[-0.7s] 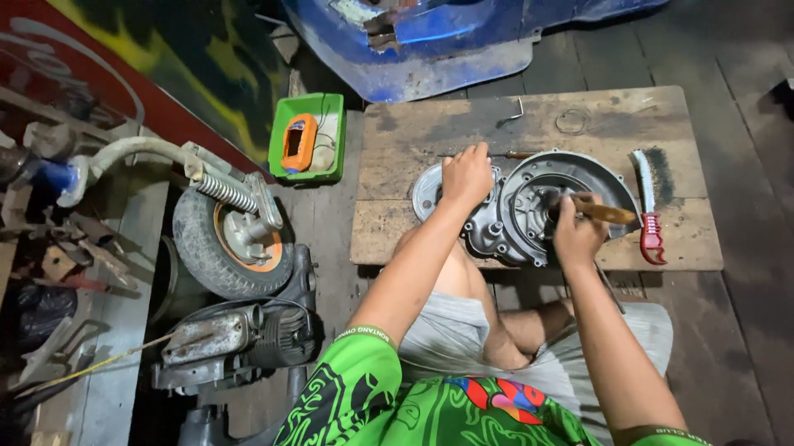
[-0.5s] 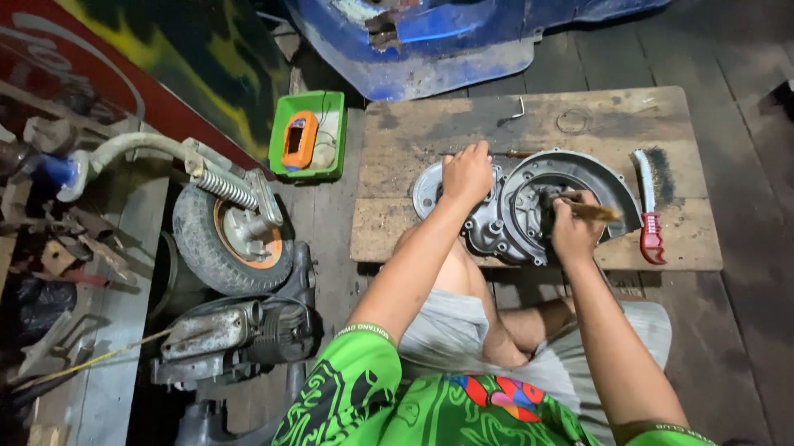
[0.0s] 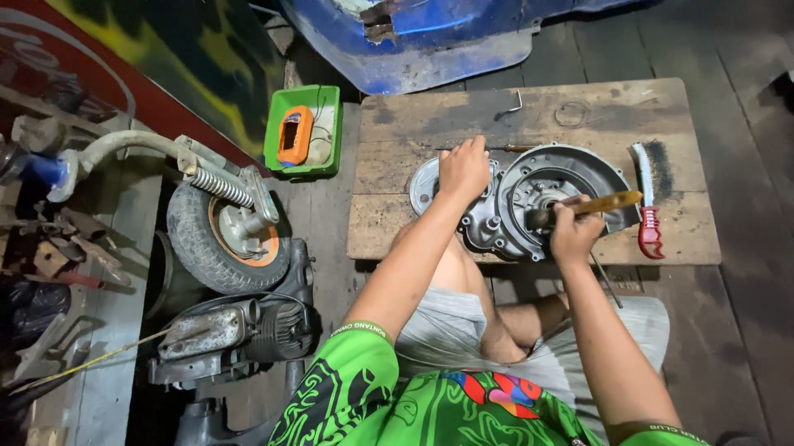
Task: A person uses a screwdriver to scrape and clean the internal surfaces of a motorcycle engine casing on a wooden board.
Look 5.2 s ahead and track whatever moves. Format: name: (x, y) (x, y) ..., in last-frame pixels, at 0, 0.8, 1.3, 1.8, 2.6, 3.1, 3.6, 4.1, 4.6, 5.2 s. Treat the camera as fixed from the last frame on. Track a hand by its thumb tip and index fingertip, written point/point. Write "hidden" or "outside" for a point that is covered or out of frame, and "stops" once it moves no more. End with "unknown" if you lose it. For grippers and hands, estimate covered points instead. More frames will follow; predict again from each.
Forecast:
wooden-handled paintbrush: (586, 207) (580, 193) (570, 185) (590, 190) (580, 204) (599, 197) (590, 206) (582, 196) (583, 194) (542, 171)
right hand: (555, 204)/(557, 205) (550, 200)/(548, 201) (543, 180)/(545, 180) (570, 176)/(571, 174) (552, 194)/(553, 198) (573, 191)/(579, 202) (565, 187)/(566, 188) (560, 190)/(560, 193) (555, 181)/(551, 179) (525, 163)/(525, 163)

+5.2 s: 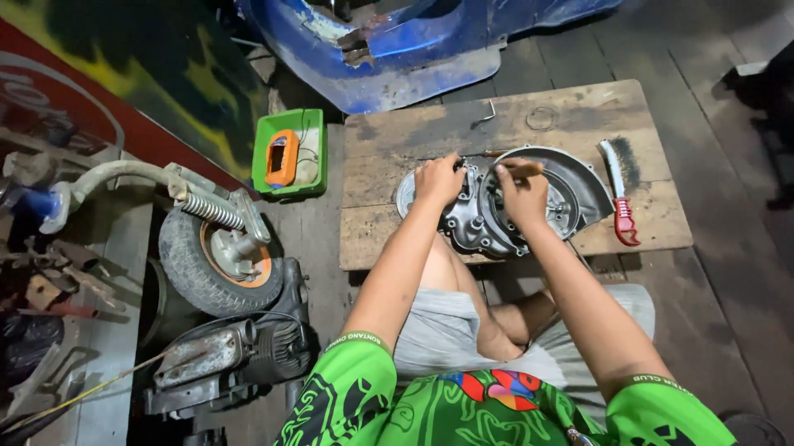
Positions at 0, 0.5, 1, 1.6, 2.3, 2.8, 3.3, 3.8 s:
wooden-handled paintbrush: (517, 171) (520, 166) (516, 165) (511, 161) (495, 182) (519, 172) (586, 184) (589, 179)
left hand: (462, 170)/(458, 160) (460, 162)/(456, 158) (461, 160)/(459, 160) (461, 160)/(458, 161) (460, 158)/(455, 158) (459, 161)/(456, 161) (465, 165)/(457, 161) (482, 170)/(459, 151)
right hand: (501, 165)/(501, 165) (500, 167)/(499, 163) (493, 167)/(495, 162) (484, 176)/(489, 173) (484, 209)/(495, 210) (492, 184)/(496, 186) (572, 173)/(573, 180) (574, 170)/(601, 170)

